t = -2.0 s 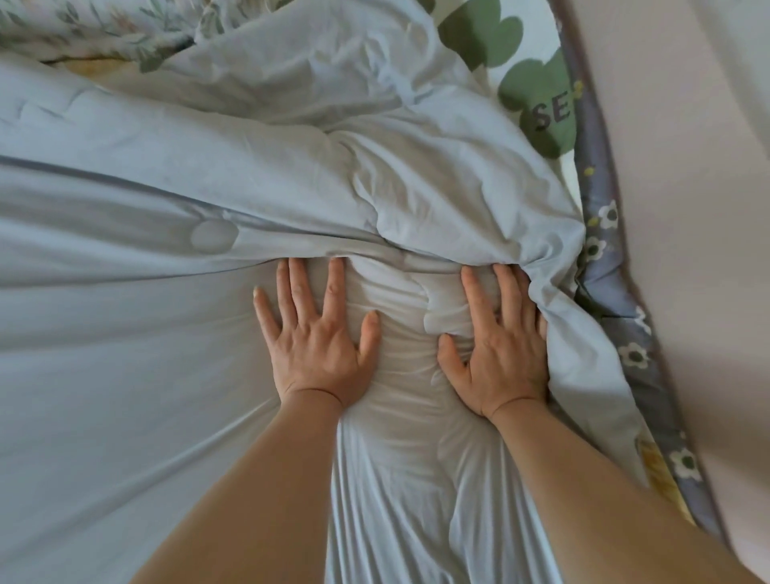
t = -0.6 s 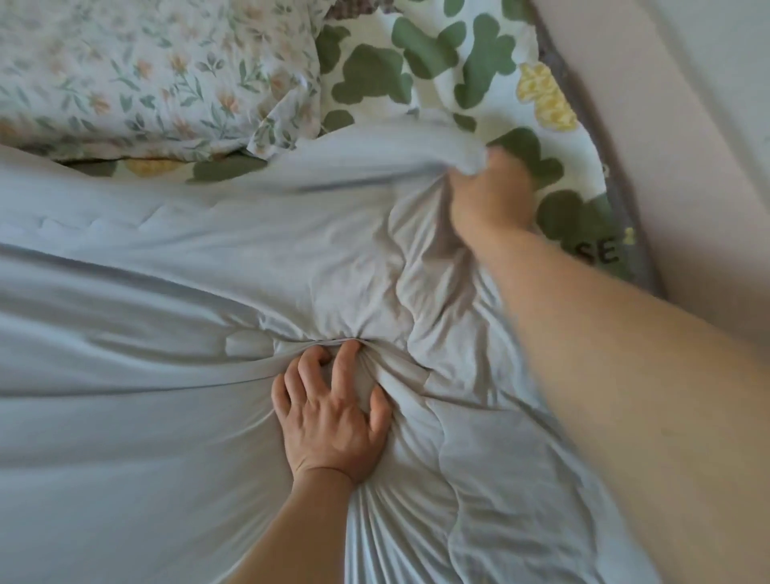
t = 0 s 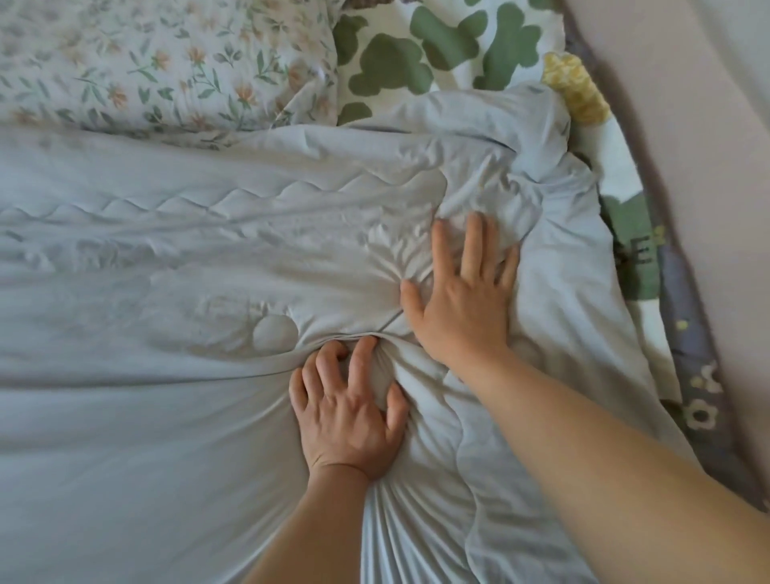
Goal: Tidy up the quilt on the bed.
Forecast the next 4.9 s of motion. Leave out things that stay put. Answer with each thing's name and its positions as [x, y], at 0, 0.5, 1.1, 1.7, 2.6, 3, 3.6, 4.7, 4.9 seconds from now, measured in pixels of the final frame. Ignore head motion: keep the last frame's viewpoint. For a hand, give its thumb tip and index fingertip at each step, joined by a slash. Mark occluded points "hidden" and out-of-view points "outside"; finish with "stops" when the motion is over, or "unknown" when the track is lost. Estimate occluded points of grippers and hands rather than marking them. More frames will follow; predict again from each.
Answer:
light grey-blue quilt: [313, 337] [303, 332] [338, 303] [377, 264] [287, 287] [290, 274] [250, 261] [281, 274] [306, 253]
left hand: [395, 385]/[364, 341] [391, 384]/[364, 340] [333, 129]/[332, 126] [388, 60]/[385, 52] [356, 273]/[328, 226] [351, 260]/[328, 220] [352, 261]/[330, 216] stops
right hand: [410, 283]/[440, 225] [409, 281]/[438, 233] [410, 272]/[431, 230] [410, 275]/[431, 230] [410, 274]/[432, 230] [393, 210]/[392, 175] [258, 84]/[266, 67] [439, 125]/[466, 92] [515, 46]/outside

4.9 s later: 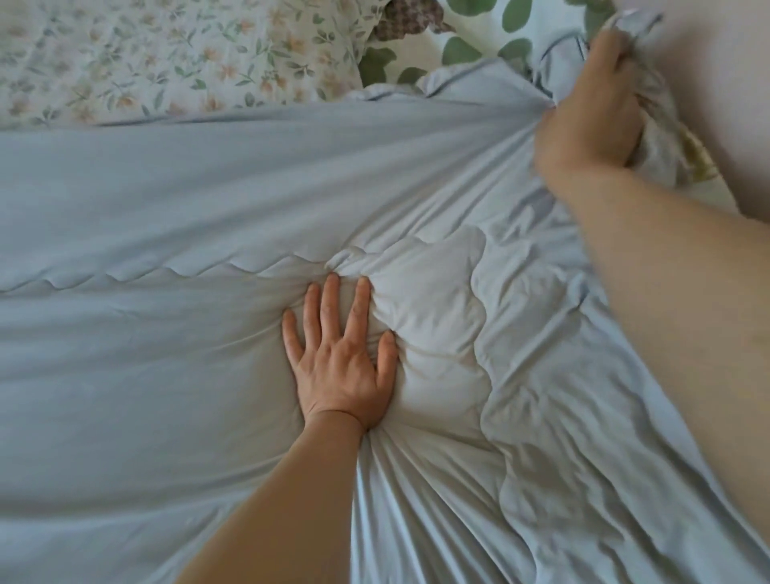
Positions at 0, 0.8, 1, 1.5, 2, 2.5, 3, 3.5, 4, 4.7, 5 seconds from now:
light grey-blue quilt: [337, 331] [346, 337] [346, 341] [371, 351] [330, 417] [337, 517] outside outside outside outside outside
left hand: [388, 333]/[361, 278] [389, 331]/[363, 278] [388, 331]/[362, 277] [388, 332]/[364, 278] [407, 387]/[373, 328] [449, 531]/[419, 461] outside/[491, 523] outside/[472, 522] outside outside outside
right hand: [582, 90]/[627, 28] [408, 274]/[435, 221] [419, 304]/[448, 250] [441, 386]/[463, 322] [442, 375]/[457, 317] [565, 445]/[599, 392] outside outside/[641, 486] outside/[640, 582] outside outside

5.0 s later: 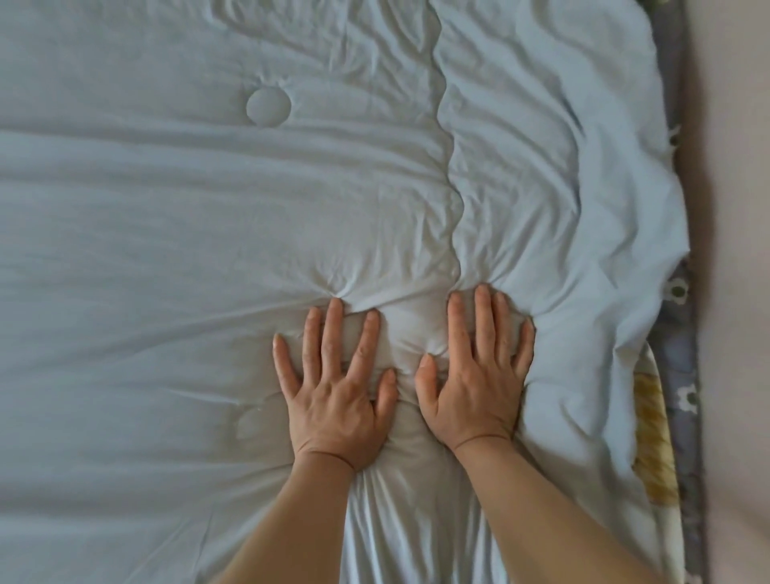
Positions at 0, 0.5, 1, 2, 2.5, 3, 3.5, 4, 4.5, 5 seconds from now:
light grey-blue quilt: [331, 277] [329, 304] [318, 356] [252, 559] outside outside outside outside outside outside
left hand: [388, 371]/[368, 312] [388, 371]/[368, 312] [388, 372]/[369, 317] outside/[373, 538] outside outside outside outside outside outside
right hand: [430, 351]/[462, 293] [428, 351]/[459, 293] [432, 353]/[455, 306] outside/[600, 576] outside outside outside outside outside outside

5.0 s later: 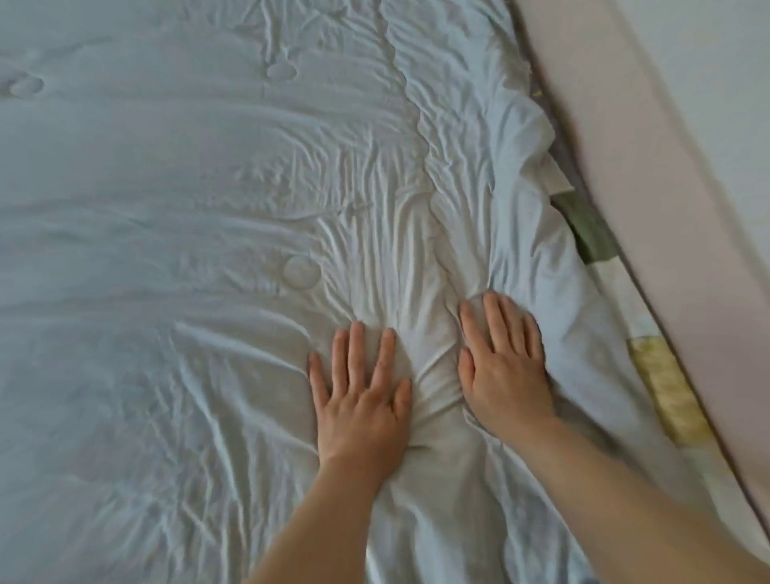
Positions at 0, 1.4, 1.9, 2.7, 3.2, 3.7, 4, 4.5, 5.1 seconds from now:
light grey-blue quilt: [295, 289] [322, 560] outside outside outside outside outside outside outside
left hand: [404, 381]/[385, 334] outside/[407, 554] outside outside outside outside outside outside outside
right hand: [465, 346]/[469, 306] [687, 481]/[712, 440] outside outside outside outside outside outside outside

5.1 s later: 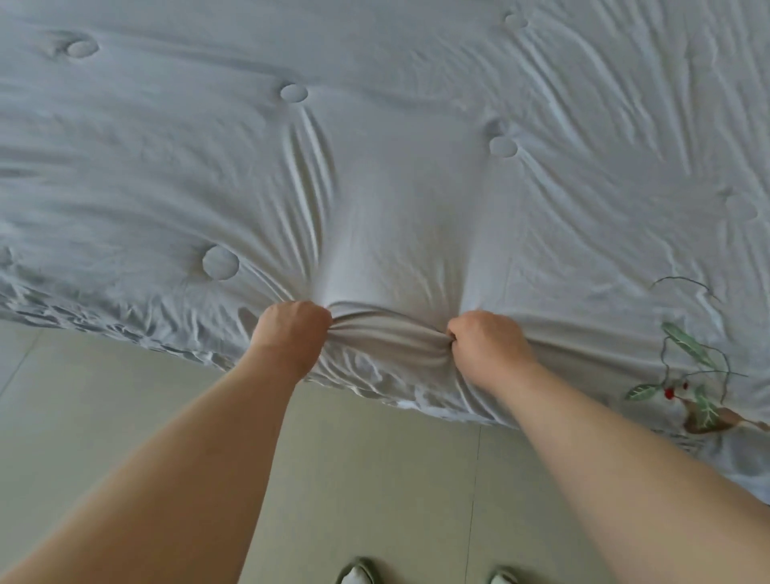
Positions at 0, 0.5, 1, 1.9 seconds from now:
light grey-blue quilt: [409, 211] [377, 170] [274, 169] [155, 90]
left hand: [304, 321]/[315, 324] [263, 311]/[272, 306] [100, 283]/[117, 244] outside/[11, 268]
right hand: [465, 334]/[452, 337] [384, 324]/[389, 313] [234, 320]/[245, 287] [167, 276]/[173, 278]

